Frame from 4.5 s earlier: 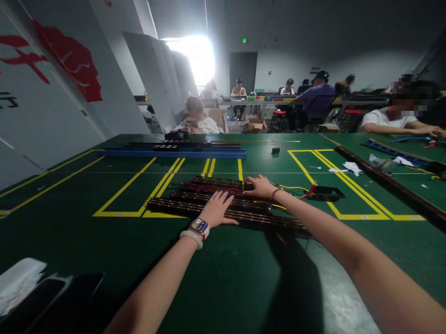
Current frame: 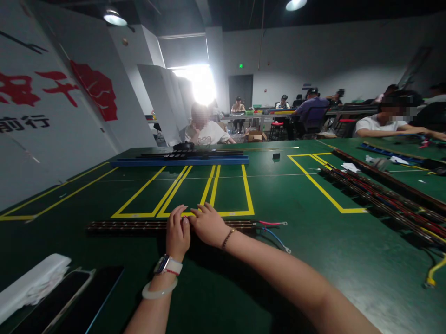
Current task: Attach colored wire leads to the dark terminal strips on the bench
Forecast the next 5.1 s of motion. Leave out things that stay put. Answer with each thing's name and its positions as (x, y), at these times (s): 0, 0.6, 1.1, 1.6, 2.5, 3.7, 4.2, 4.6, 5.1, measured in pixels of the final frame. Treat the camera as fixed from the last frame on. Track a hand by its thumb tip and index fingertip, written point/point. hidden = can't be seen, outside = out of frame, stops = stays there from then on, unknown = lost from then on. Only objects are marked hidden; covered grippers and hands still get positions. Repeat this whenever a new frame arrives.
dark terminal strip with red and blue leads: (171, 227) (176, 228) (176, 229) (177, 231) (181, 231) (180, 230) stops
left hand: (186, 219)/(187, 209) (207, 222)/(207, 216) (216, 227)/(216, 220) (220, 232)/(220, 222) (279, 244)/(288, 257) (265, 232)/(270, 237) (271, 240)/(273, 239) stops

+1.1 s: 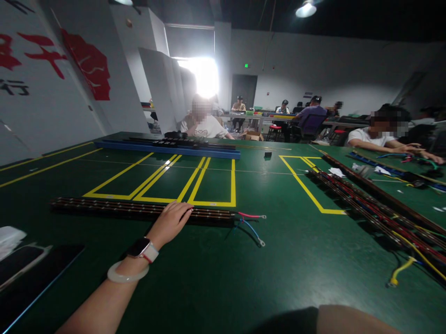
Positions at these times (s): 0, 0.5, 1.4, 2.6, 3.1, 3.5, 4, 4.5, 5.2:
dark terminal strip with red and blue leads: (148, 212) (148, 213) (150, 211) (149, 211) (148, 211) (148, 211) (147, 211) (145, 211) (134, 203)
left hand: (192, 213)/(194, 208) (195, 219)/(197, 210) (252, 234)/(260, 249) (241, 223)/(246, 228) (246, 230)/(248, 230) (246, 231)/(247, 230) (245, 232)/(249, 232) (242, 229)/(252, 232) (238, 225)/(242, 234)

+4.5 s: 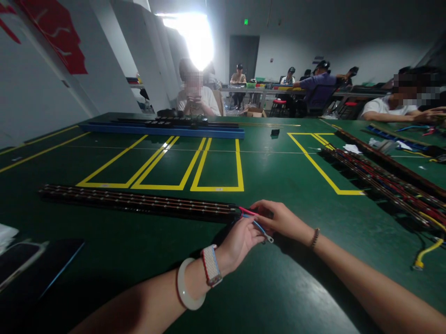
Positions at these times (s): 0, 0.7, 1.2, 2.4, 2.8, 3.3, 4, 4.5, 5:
dark terminal strip with red and blue leads: (141, 203) (124, 191) (120, 187) (126, 198) (127, 199) (125, 199) (125, 198) (124, 196) (127, 195)
left hand: (254, 217)/(265, 219) (250, 213)/(254, 222) (251, 210)/(255, 217) (248, 217)/(248, 230) (252, 218)/(256, 223) (250, 216)/(254, 224) (250, 215)/(255, 232) (249, 216)/(257, 225) (249, 220)/(247, 237)
right hand: (256, 218)/(251, 210) (249, 193)/(252, 189) (263, 222)/(262, 211) (246, 230)/(250, 205) (253, 221)/(256, 223) (257, 231)/(254, 225) (256, 195)/(256, 195) (254, 197)/(252, 191) (262, 205)/(256, 199)

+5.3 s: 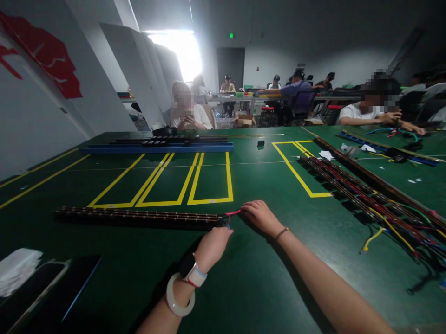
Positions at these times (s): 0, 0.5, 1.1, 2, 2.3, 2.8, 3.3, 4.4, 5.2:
dark terminal strip with red and blue leads: (141, 218) (142, 220) (143, 210) (185, 173) stops
dark terminal strip with yellow and green leads: hidden hidden hidden hidden hidden hidden (334, 188) (180, 217) (181, 218)
left hand: (235, 232)/(230, 243) (239, 242)/(232, 253) (225, 238)/(219, 247) (222, 229)/(218, 237) (222, 229)/(219, 237) (225, 229)/(223, 235) (223, 230)/(220, 237) (219, 232)/(218, 240) (227, 228)/(227, 236)
right hand: (246, 214)/(241, 209) (218, 225)/(220, 212) (220, 205)/(225, 197) (239, 168)/(245, 165) (254, 168)/(256, 164) (333, 189)/(343, 185) (329, 187)/(335, 186) (193, 223)/(193, 209) (235, 222)/(233, 205)

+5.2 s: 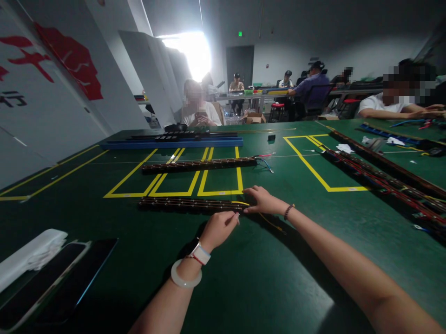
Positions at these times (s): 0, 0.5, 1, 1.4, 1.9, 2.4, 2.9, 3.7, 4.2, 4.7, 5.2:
dark terminal strip with yellow and green leads: (192, 205) (189, 207) (180, 207) (180, 207) (180, 206) (181, 206) (181, 205) (183, 205) (178, 206) stops
left hand: (239, 216)/(238, 225) (242, 215)/(248, 224) (238, 210)/(246, 212) (236, 210)/(241, 215) (238, 212)/(243, 219) (237, 213)/(236, 222) (235, 217)/(229, 221) (234, 208)/(234, 222) (237, 210)/(242, 209) (232, 209)/(234, 210) (234, 210)/(236, 212)
right hand: (246, 212)/(244, 196) (243, 215)/(244, 213) (236, 211)/(233, 213) (237, 208)/(233, 210) (242, 200)/(234, 197) (243, 201)/(235, 196) (244, 202)/(236, 198) (236, 215)/(239, 205) (237, 211)/(236, 212) (236, 225)/(231, 214) (244, 214)/(244, 215)

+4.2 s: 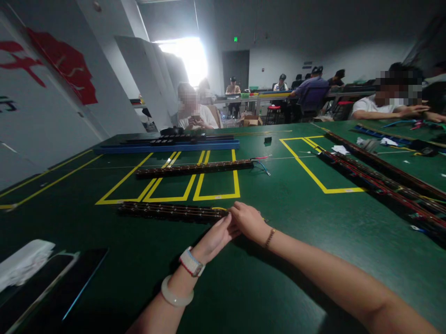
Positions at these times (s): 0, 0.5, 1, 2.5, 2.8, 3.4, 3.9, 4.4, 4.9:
left hand: (233, 215)/(239, 214) (228, 214)/(230, 215) (230, 215)/(233, 217) (232, 222)/(224, 232) (231, 217)/(227, 230) (229, 213)/(236, 214) (226, 214)/(227, 217) (225, 211)/(232, 216) (230, 215)/(236, 218)
right hand: (233, 216)/(233, 217) (232, 231)/(227, 219) (240, 219)/(240, 220) (234, 208)/(232, 197) (229, 222)/(229, 201) (233, 216)/(231, 215) (225, 228)/(227, 221) (239, 219)/(238, 221) (238, 203)/(235, 202)

